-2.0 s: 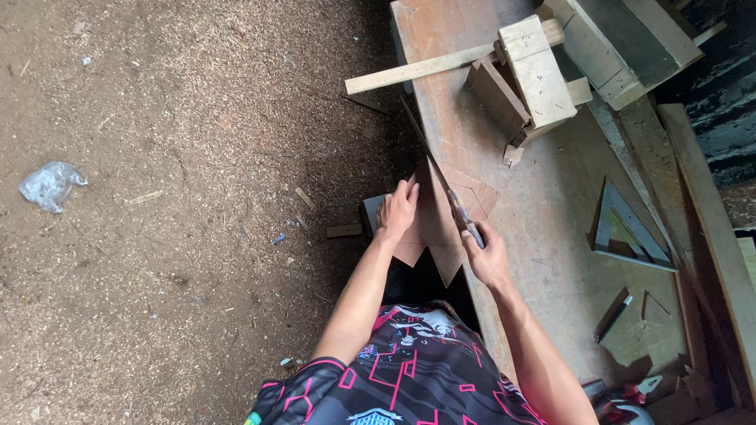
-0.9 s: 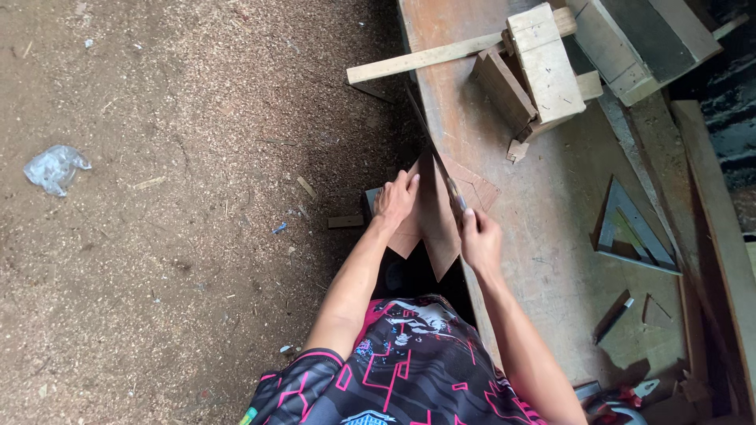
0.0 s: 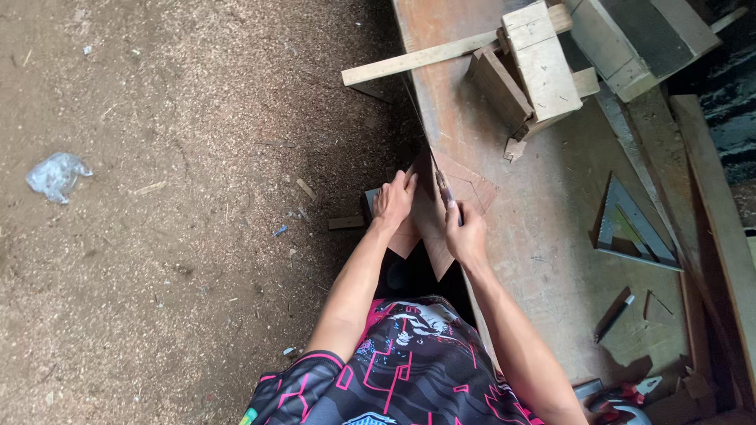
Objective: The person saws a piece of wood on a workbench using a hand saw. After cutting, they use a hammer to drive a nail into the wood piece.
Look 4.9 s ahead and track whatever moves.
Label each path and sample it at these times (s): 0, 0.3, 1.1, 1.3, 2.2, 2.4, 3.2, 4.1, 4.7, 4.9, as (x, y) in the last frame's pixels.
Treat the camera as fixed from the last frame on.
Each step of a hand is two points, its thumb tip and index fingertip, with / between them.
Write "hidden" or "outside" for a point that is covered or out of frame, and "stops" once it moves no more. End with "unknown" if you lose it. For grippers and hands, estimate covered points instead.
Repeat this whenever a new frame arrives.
hand saw with dark handle: (436, 169) (450, 194) (455, 200) (449, 192) (446, 197) (436, 167) (435, 161) (434, 155) (458, 187) (456, 192)
left hand: (415, 175)/(403, 180) (414, 176)/(403, 184) (413, 176)/(402, 184) (406, 169)/(396, 176) (408, 159)/(402, 179) (409, 161)/(402, 180) (408, 158)/(403, 176) (409, 154)/(402, 173) stops
right hand: (453, 202)/(452, 205) (479, 245)/(475, 259) (487, 253)/(482, 269) (480, 236)/(474, 252) (459, 238)/(460, 243) (448, 192)/(448, 196) (444, 188)/(445, 196) (447, 181)/(448, 192) (475, 216)/(480, 235) (467, 226)/(475, 242)

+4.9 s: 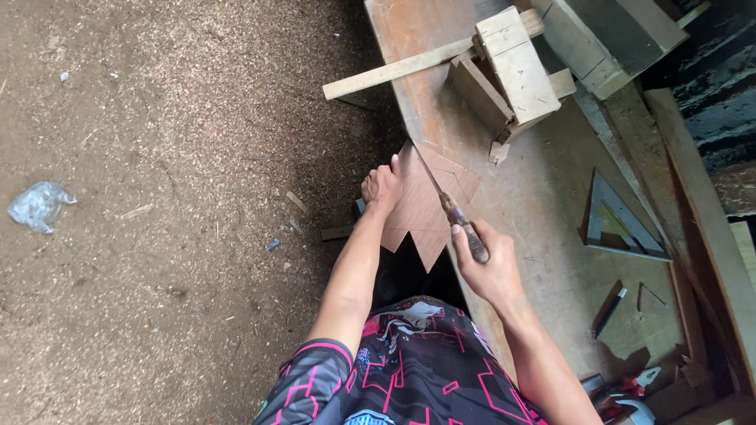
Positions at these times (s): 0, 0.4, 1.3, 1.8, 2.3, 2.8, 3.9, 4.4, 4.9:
hand saw with dark handle: (443, 195) (423, 176) (418, 164) (429, 174) (443, 199) (432, 182) (422, 163) (443, 195) (419, 157)
right hand: (456, 228)/(465, 242) (437, 208)/(439, 218) (429, 184)/(433, 190) (445, 202)/(448, 215) (461, 238)/(466, 248) (445, 215)/(452, 228) (435, 196)/(438, 204) (464, 237)/(473, 252) (426, 182)/(434, 191)

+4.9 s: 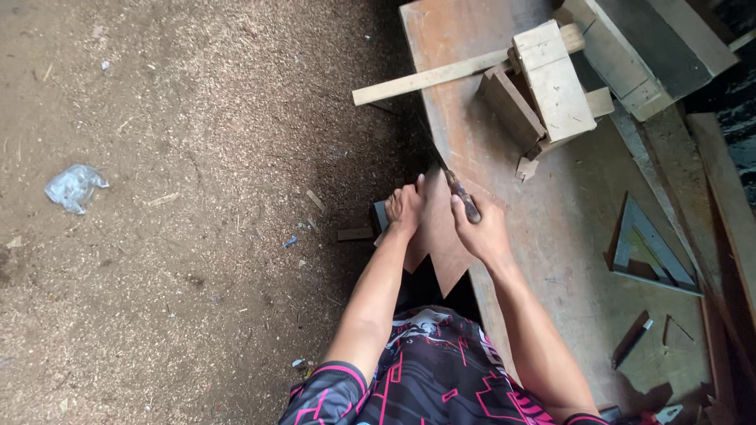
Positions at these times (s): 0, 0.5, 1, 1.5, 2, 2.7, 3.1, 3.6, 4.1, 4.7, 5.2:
hand saw with dark handle: (448, 172) (451, 188) (451, 193) (450, 194) (462, 200) (449, 187) (466, 213) (461, 201) (445, 180) (449, 182) (449, 171)
right hand: (454, 198)/(461, 207) (461, 220)/(464, 227) (464, 225)/(472, 236) (461, 236)/(463, 242) (479, 238)/(484, 250) (458, 218)/(463, 230) (484, 259)/(492, 269) (473, 241)/(480, 253) (455, 213)/(458, 220) (457, 213)/(461, 223) (457, 197)/(462, 209)

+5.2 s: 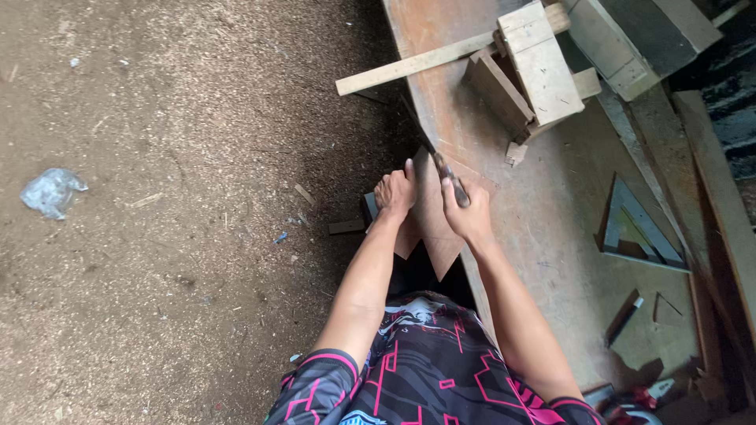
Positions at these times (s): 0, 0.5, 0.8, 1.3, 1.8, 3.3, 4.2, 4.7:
hand saw with dark handle: (435, 155) (453, 181) (434, 156) (440, 156) (448, 176) (460, 212) (463, 236) (459, 228)
notched reddish plywood piece: (435, 210) (435, 207) (430, 208) (433, 204) (434, 215) (436, 206) (433, 202) (428, 194)
left hand: (409, 160)/(404, 181) (409, 160)/(403, 180) (407, 159)/(401, 179) (405, 155)/(400, 178) (410, 167)/(405, 184) (408, 158)/(404, 181) (408, 149)/(401, 169) (403, 145)/(396, 163)
right hand: (444, 180)/(449, 193) (466, 215)/(475, 227) (442, 176)/(449, 195) (449, 178)/(453, 204) (453, 203)/(459, 223) (478, 259)/(479, 273) (483, 291)/(489, 302) (480, 286)/(485, 295)

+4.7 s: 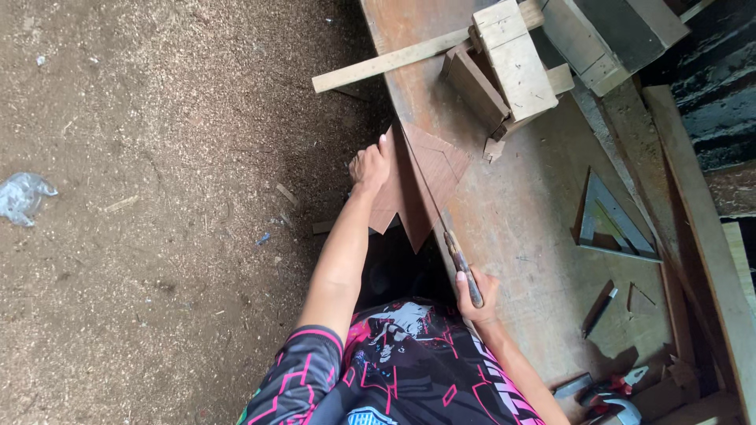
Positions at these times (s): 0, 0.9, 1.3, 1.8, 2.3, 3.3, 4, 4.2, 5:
hand saw with dark handle: (439, 215) (434, 190) (437, 204) (432, 207) (430, 197) (435, 182) (439, 201) (441, 192) (445, 197)
notched reddish plywood piece: (410, 183) (413, 162) (411, 156) (407, 156) (407, 156) (409, 149) (410, 150) (413, 153) (414, 156)
left hand: (383, 134)/(377, 153) (391, 201)/(365, 141) (389, 197)/(374, 132) (383, 198)/(371, 132) (381, 196)/(371, 130) (382, 190)/(371, 124) (383, 191)/(371, 124) (387, 193)/(375, 125) (388, 195)/(379, 126)
right hand: (460, 271)/(465, 281) (453, 245)/(451, 261) (457, 270)/(460, 281) (451, 269)/(455, 281) (450, 253)/(454, 266) (454, 244)/(454, 257) (460, 266)/(460, 279) (463, 251)/(462, 267) (463, 256)/(462, 269)

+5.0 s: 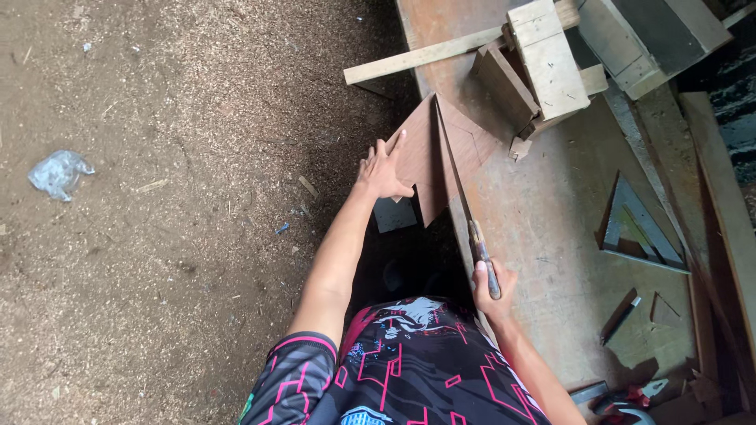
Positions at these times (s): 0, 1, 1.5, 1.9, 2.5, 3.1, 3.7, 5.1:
hand saw with dark handle: (464, 202) (449, 194) (444, 190) (450, 194) (444, 174) (441, 181) (441, 184) (448, 197)
notched reddish plywood piece: (435, 159) (428, 179) (428, 181) (427, 185) (424, 193) (425, 199) (425, 196) (428, 185)
left hand: (406, 197)/(401, 128) (401, 217)/(393, 151) (390, 160)/(387, 169) (389, 151)/(387, 171) (390, 152)/(387, 173) (392, 157)/(389, 180) (404, 156)/(390, 176) (405, 146)/(394, 171)
right hand: (479, 262)/(478, 275) (467, 250)/(469, 264) (463, 245)/(461, 260) (467, 250)/(468, 262) (457, 218)/(455, 234) (455, 224)/(454, 238) (452, 222)/(452, 234) (464, 248)/(467, 261)

